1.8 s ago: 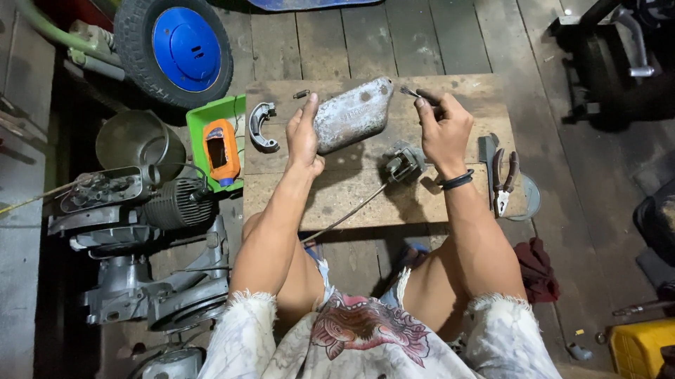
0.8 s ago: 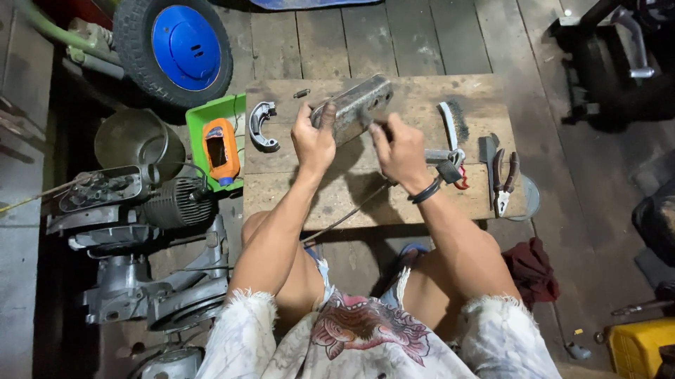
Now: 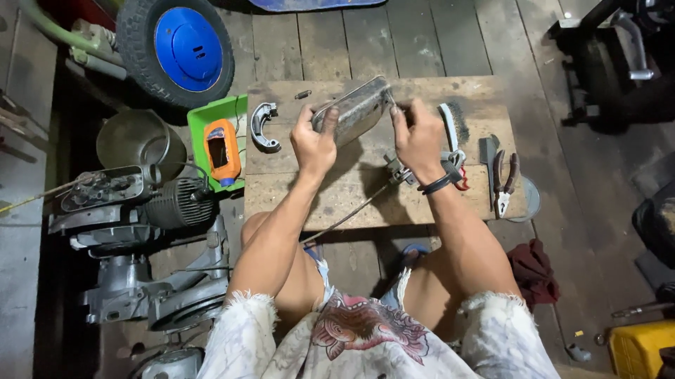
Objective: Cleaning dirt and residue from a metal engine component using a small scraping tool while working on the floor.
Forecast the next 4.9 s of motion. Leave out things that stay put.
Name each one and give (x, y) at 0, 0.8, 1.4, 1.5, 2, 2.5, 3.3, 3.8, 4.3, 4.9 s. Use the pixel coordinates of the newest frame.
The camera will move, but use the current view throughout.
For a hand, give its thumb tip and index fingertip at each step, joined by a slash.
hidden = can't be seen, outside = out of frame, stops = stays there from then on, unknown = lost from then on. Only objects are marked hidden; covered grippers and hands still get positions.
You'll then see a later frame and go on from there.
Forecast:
small metal scraping tool: (398, 107) (388, 122) (389, 119) (404, 107) (396, 118) (405, 109) stops
left hand: (340, 105)/(331, 114) (345, 112)/(336, 118) (344, 110)/(338, 115) (343, 111)/(337, 114) (345, 114)/(341, 112) (339, 112)/(336, 113) (341, 102)/(337, 127) (343, 104)/(341, 115) (344, 110)/(343, 111) (346, 110)/(343, 117)
right hand: (389, 111)/(393, 117) (388, 122)/(389, 121) (388, 124)/(389, 122) (403, 111)/(403, 109) (393, 120)/(393, 118) (404, 113)/(406, 114) (394, 111)/(402, 105) (396, 106)/(402, 109) (397, 104)/(404, 108) (397, 109)/(405, 113)

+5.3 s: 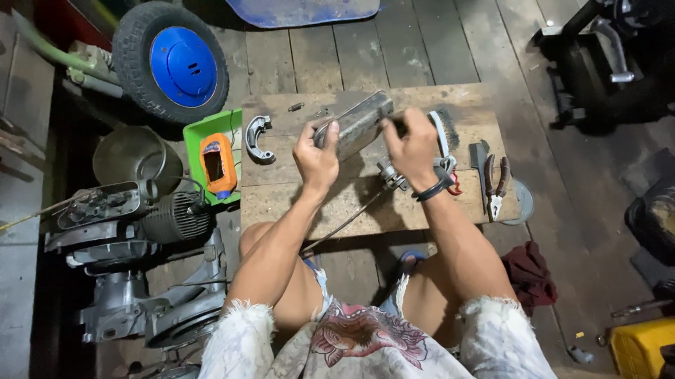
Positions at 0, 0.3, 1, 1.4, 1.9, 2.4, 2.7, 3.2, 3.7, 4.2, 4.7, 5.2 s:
left hand: (339, 123)/(336, 123) (333, 120)/(331, 122) (331, 120)/(332, 130) (336, 125)/(334, 125) (336, 123)/(333, 123) (341, 125)/(337, 126) (342, 127)/(337, 128) (343, 128)/(337, 128) (342, 130)/(338, 130) (339, 127)/(336, 128) (339, 127)/(336, 127) (326, 118)/(327, 126)
right hand: (384, 120)/(389, 121) (382, 120)/(388, 125) (383, 119)/(387, 119) (374, 126)/(380, 131) (379, 120)/(385, 126) (381, 116)/(387, 119) (376, 123)/(380, 125) (390, 116)/(394, 122) (385, 121)/(388, 125) (380, 122)/(386, 130) (388, 116)/(395, 121) (395, 112)/(392, 99)

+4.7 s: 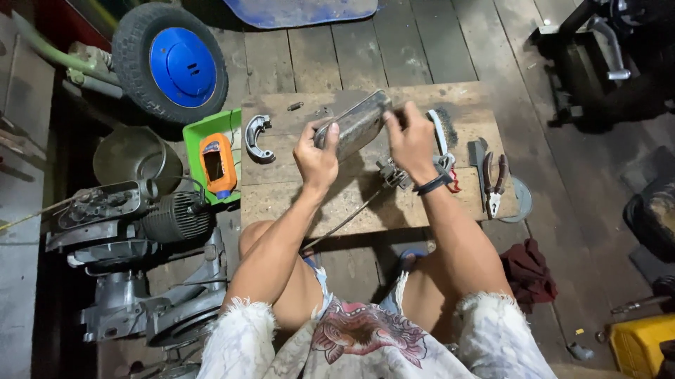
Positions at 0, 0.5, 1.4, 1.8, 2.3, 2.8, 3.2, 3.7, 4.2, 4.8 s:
small metal scraping tool: (391, 112) (394, 108) (385, 119) (386, 119) (380, 122) (395, 112) (385, 119) (387, 115) (382, 121) (377, 127)
left hand: (338, 125)/(335, 125) (325, 116)/(326, 124) (339, 125)/(331, 128) (342, 129)/(333, 129) (339, 128)/(332, 127) stops
right hand: (387, 114)/(394, 119) (394, 109)/(391, 97) (380, 119)/(388, 125) (381, 121)/(386, 122) (379, 125)/(387, 132) (390, 113)/(395, 118) (382, 120)/(385, 122) (383, 117)/(388, 118) (376, 121)/(381, 126) (372, 129)/(380, 133)

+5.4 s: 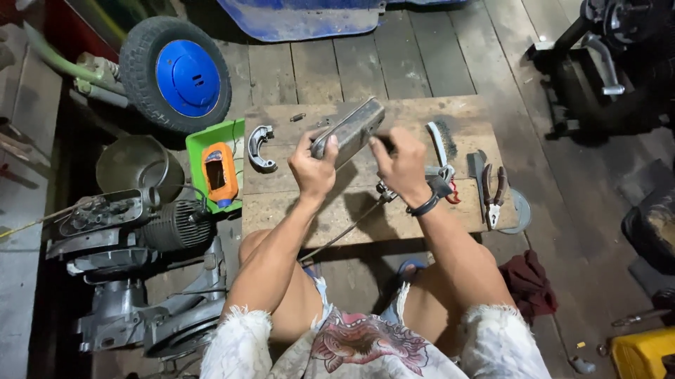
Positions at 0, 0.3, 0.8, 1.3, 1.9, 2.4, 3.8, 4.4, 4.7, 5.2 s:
small metal scraping tool: (376, 136) (374, 136) (387, 126) (383, 129) (385, 126) (378, 132) stops
right hand: (372, 139)/(374, 137) (369, 138)/(373, 140) (381, 127)/(386, 131) (380, 130)/(385, 132) (380, 126)/(385, 128) (372, 133)/(377, 136) (367, 137)/(372, 137) (368, 139)/(373, 138) (371, 140)/(378, 142) (369, 138)/(379, 143)

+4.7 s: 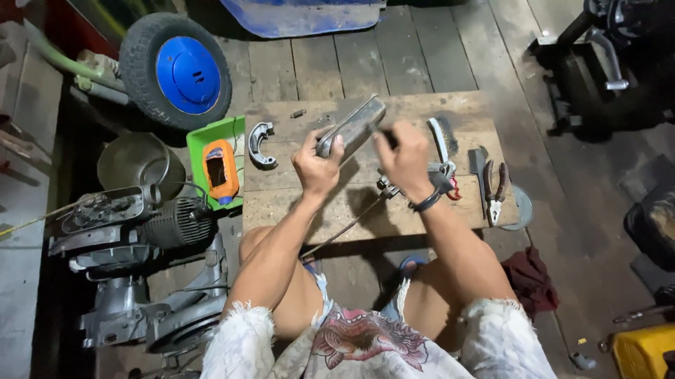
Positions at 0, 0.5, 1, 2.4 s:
small metal scraping tool: (380, 132) (377, 131) (359, 147) (400, 116)
left hand: (340, 136)/(334, 133) (336, 135)/(332, 133) (336, 133)/(334, 135) (322, 126)/(323, 140)
right hand: (371, 137)/(379, 140) (369, 135)/(379, 141) (360, 143)/(368, 148) (395, 119)/(404, 127)

